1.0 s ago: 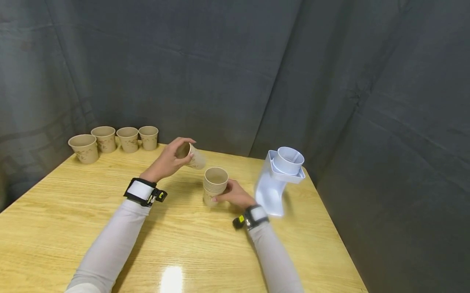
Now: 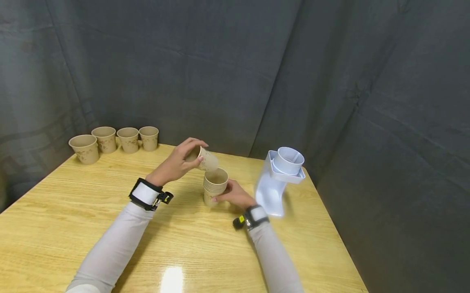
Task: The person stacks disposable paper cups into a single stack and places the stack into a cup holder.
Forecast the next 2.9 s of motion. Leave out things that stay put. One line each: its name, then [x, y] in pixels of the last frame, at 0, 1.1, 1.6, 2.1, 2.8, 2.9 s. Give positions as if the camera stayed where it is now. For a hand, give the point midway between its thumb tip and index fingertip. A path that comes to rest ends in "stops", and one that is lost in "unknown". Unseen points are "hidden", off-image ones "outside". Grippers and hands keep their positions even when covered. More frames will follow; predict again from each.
brown paper cup: [206, 160] [215, 171] [217, 172] [219, 174] [219, 179] [217, 178]
left hand: [207, 153] [221, 166] [226, 166] [231, 169] [230, 177] [227, 176]

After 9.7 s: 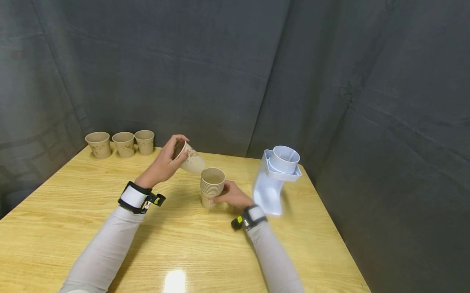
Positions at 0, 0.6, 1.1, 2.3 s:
brown paper cup: [189, 159] [201, 162] [211, 170] [216, 178]
left hand: [189, 147] [202, 154] [217, 164] [226, 175]

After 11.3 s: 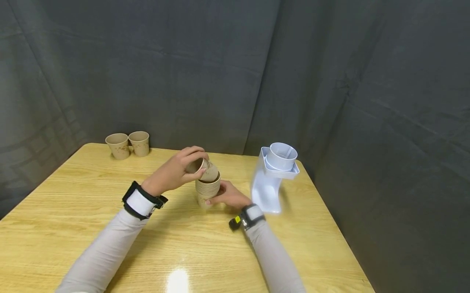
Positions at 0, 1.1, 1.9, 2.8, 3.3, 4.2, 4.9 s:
brown paper cup: [206, 170] [211, 173] [212, 173] [213, 174] [214, 173] [215, 174] [215, 178]
left hand: [209, 166] [219, 168] [222, 167] [223, 168] [224, 169] [225, 170] [225, 178]

